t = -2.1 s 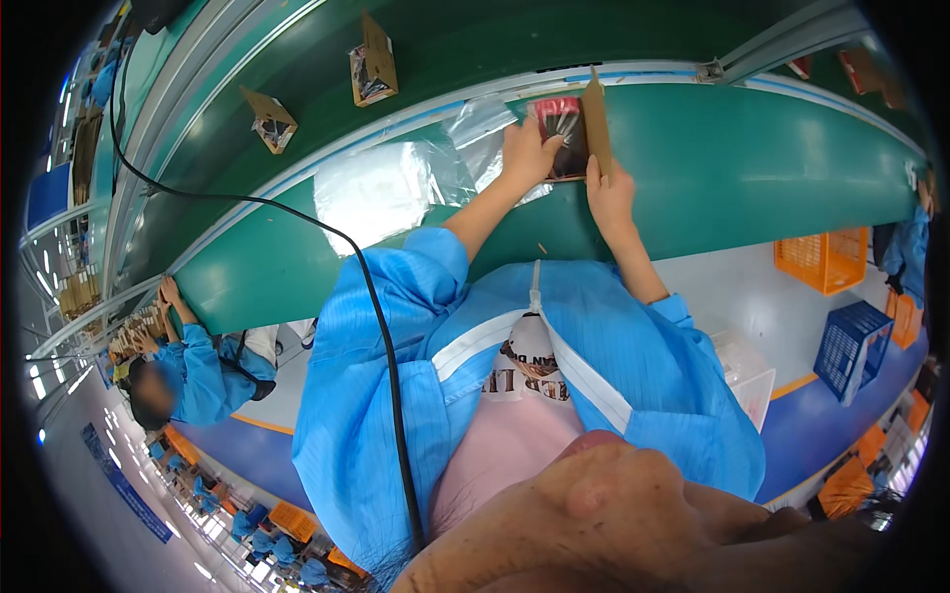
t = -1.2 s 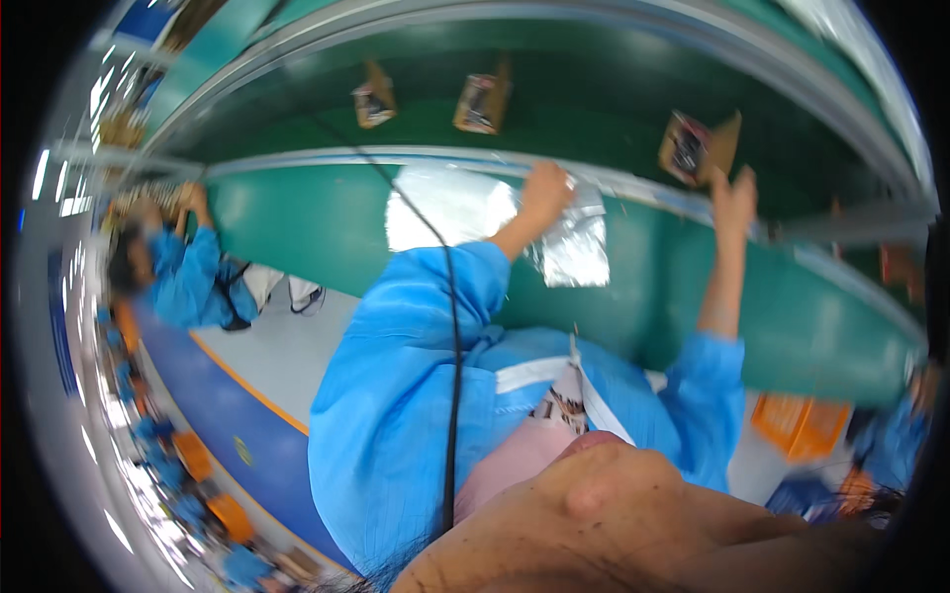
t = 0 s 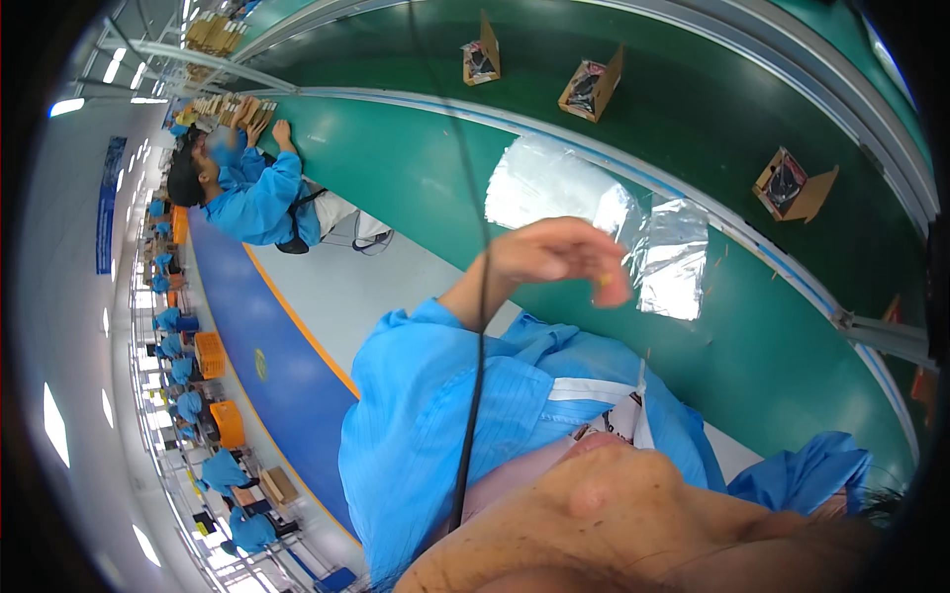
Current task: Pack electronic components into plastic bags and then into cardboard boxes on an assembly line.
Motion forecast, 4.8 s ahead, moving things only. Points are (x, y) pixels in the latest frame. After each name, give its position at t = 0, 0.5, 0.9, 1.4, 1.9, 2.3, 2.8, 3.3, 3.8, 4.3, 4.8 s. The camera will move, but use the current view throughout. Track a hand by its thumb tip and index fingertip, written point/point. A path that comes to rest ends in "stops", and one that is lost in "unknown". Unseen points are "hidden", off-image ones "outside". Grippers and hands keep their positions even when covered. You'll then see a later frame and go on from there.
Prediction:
brown cardboard box with lid: hidden hidden hidden (889, 304) (889, 304) (889, 304) (889, 304) (889, 304) (889, 304) (873, 260) (846, 283)
red and black device: hidden hidden hidden (888, 307) (888, 307) (888, 307) (888, 307) (888, 307) (888, 307) (869, 258) (837, 279)
clear plastic bag: (671, 264) (671, 264) (671, 264) (671, 264) (682, 255) (662, 251) (659, 246) (663, 241) (659, 253) stops
left hand: (561, 271)/(626, 255) (251, 302)/(240, 327) (275, 193)/(281, 235) (679, 203)/(674, 186) (614, 200)/(621, 171) (655, 269)/(661, 227) (672, 266)/(669, 264) (671, 250)/(666, 253) (646, 264)/(651, 256) (654, 276)/(653, 267) (656, 280)/(662, 261)
right hand: (882, 339)/(897, 306) (791, 245)/(809, 217) (734, 217)/(761, 199) (714, 270)/(743, 266) (649, 266)/(673, 239) (683, 304)/(702, 280) (677, 284)/(689, 281) (680, 281)/(687, 284) (835, 292)/(856, 301) (871, 268)/(875, 267) (851, 303)/(851, 299)

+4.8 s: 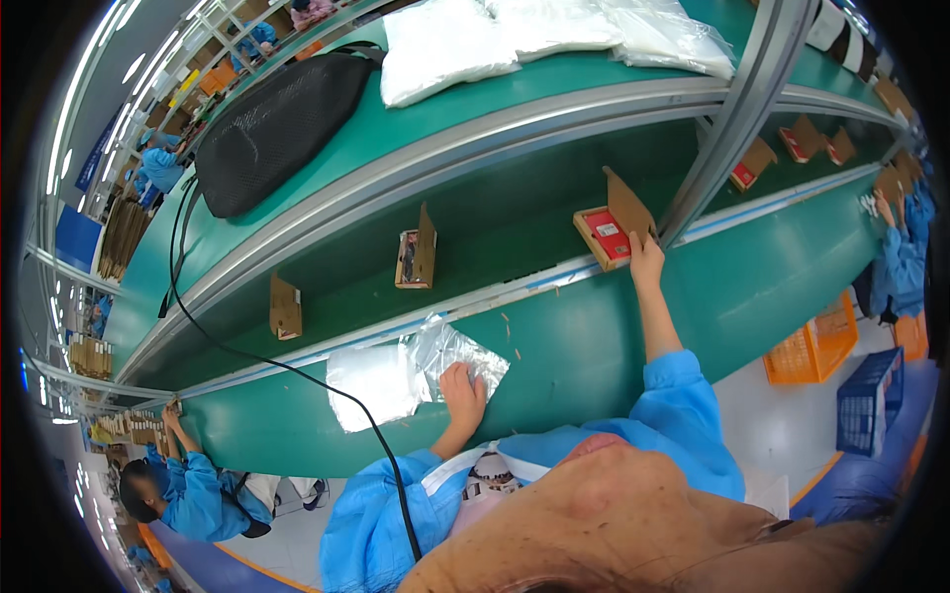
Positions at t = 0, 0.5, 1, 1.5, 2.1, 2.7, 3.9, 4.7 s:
brown cardboard box with lid: (613, 230) (561, 334) (646, 304) (646, 304) (646, 304) (646, 304) (646, 304) (521, 324)
red and black device: (607, 234) (590, 283) (570, 333) (553, 319) (507, 370) (470, 363) (470, 332) (526, 355)
clear plastic bag: (465, 359) (461, 362) (462, 361) (468, 368) (445, 362) (417, 362) (461, 338) (519, 357)
left hand: (477, 380)/(468, 366) (478, 374)/(476, 365) (480, 371)/(478, 362) (490, 380)/(485, 371) (480, 364)/(479, 362) (481, 372)/(482, 360) (465, 331)/(476, 328) (526, 358)/(527, 340)
right hand: (635, 233)/(637, 229) (594, 354)/(580, 339) (663, 350)/(673, 354) (544, 334)/(553, 296) (528, 381)/(531, 375) (499, 372)/(501, 373) (609, 350)/(606, 348) (558, 352)/(557, 330)

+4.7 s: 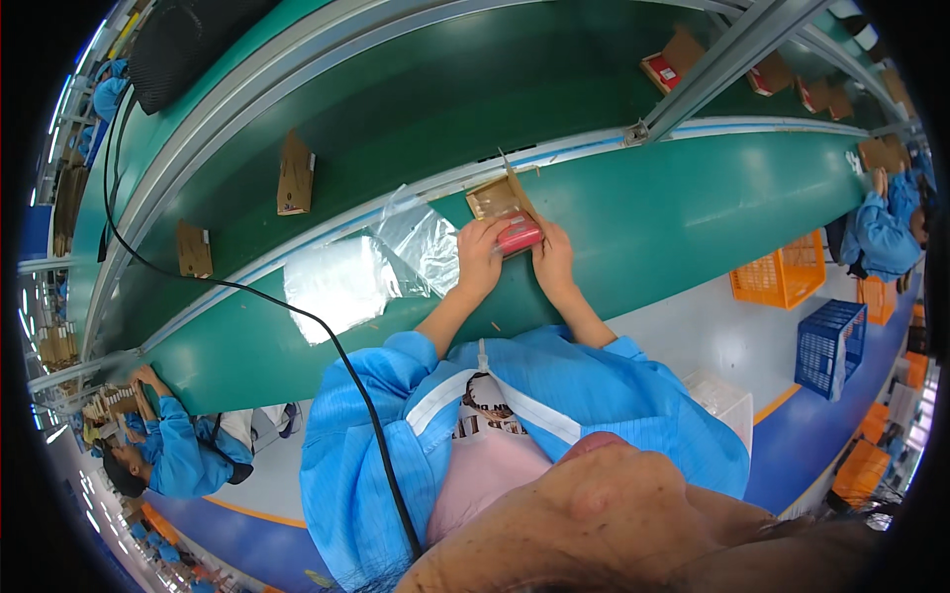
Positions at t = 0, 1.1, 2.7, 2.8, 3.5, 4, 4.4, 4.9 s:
brown cardboard box with lid: (502, 205) (495, 221) (379, 134) stops
red and black device: (515, 234) (492, 219) (381, 138) stops
clear plastic bag: (512, 233) (489, 225) (381, 138) stops
brown cardboard box with lid: (671, 62) (671, 62) (671, 62) (671, 62) (567, 186) (581, 191) (619, 192) (619, 192)
red and black device: (661, 71) (661, 71) (661, 71) (661, 71) (661, 71) (661, 71) (661, 71) (568, 219)
clear plastic bag: (420, 242) (420, 242) (420, 242) (420, 242) (420, 242) (420, 242) (427, 239) (439, 238)
left hand: (504, 243)/(506, 223) (502, 231)/(497, 206) (481, 258)/(476, 243) (478, 258)/(471, 243) (477, 256)/(472, 242) (474, 255)/(472, 242) (451, 240)/(452, 234) (460, 268)/(457, 267)
right hand: (538, 239)/(536, 214) (539, 231)/(536, 213) (610, 105)/(632, 108) (585, 90)/(588, 96) (615, 188)/(613, 170) (623, 199)/(621, 180) (617, 246)/(631, 261) (555, 203)/(554, 166)

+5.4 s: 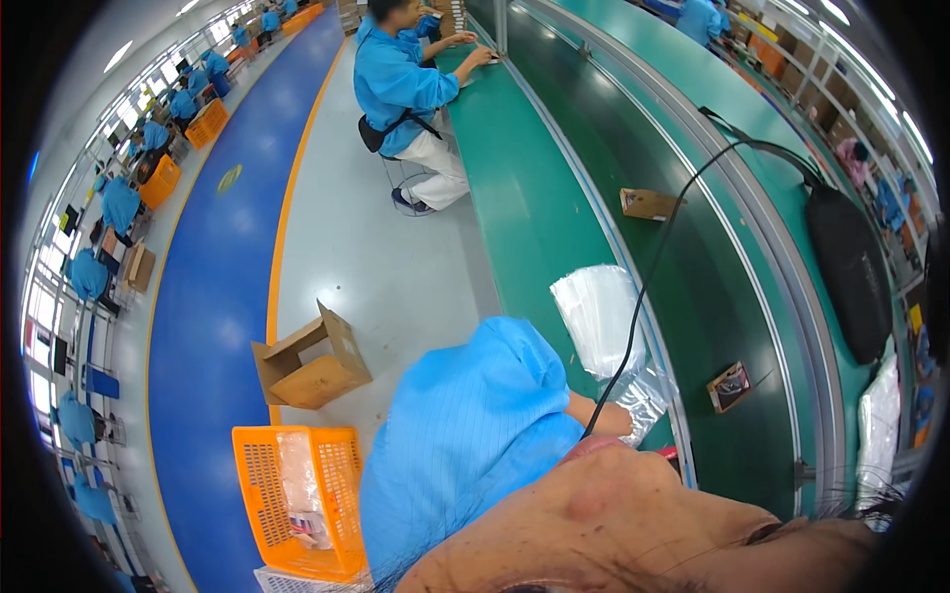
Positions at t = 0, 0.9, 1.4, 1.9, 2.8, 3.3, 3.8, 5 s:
red and black device: (667, 452) (628, 454) (644, 466) (656, 452) (659, 449) (662, 466) (669, 487) (655, 388)
clear plastic bag: (641, 403) (646, 406) (658, 414) (666, 419) (670, 441) (665, 464) (670, 491) (650, 397)
clear plastic bag: hidden hidden hidden hidden (634, 394) (643, 428) (655, 440) hidden
left hand: (614, 435)/(617, 431) (641, 432)/(643, 429) (652, 447)/(660, 445) (653, 425)/(659, 424) (634, 485)/(643, 485) (672, 425)/(669, 417) (675, 438)/(665, 434) (667, 392)/(670, 400)
right hand: (688, 490)/(676, 490) (615, 466)/(618, 474) (647, 477)/(635, 471) (651, 466)/(640, 464) (661, 461)/(656, 459) (649, 482)/(645, 474) (649, 506)/(651, 496) (663, 473)/(672, 457)

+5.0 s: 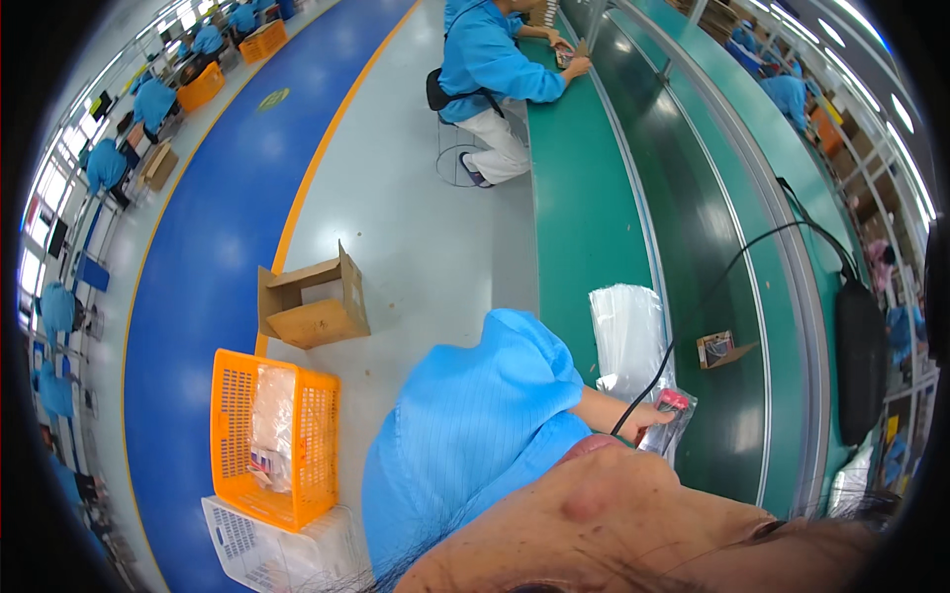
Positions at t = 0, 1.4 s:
red and black device: (663, 412) (690, 455)
clear plastic bag: (665, 418) (691, 451)
left hand: (676, 418)/(676, 426) (684, 470)/(688, 472)
right hand: (653, 492)/(662, 480) (642, 490)/(640, 478)

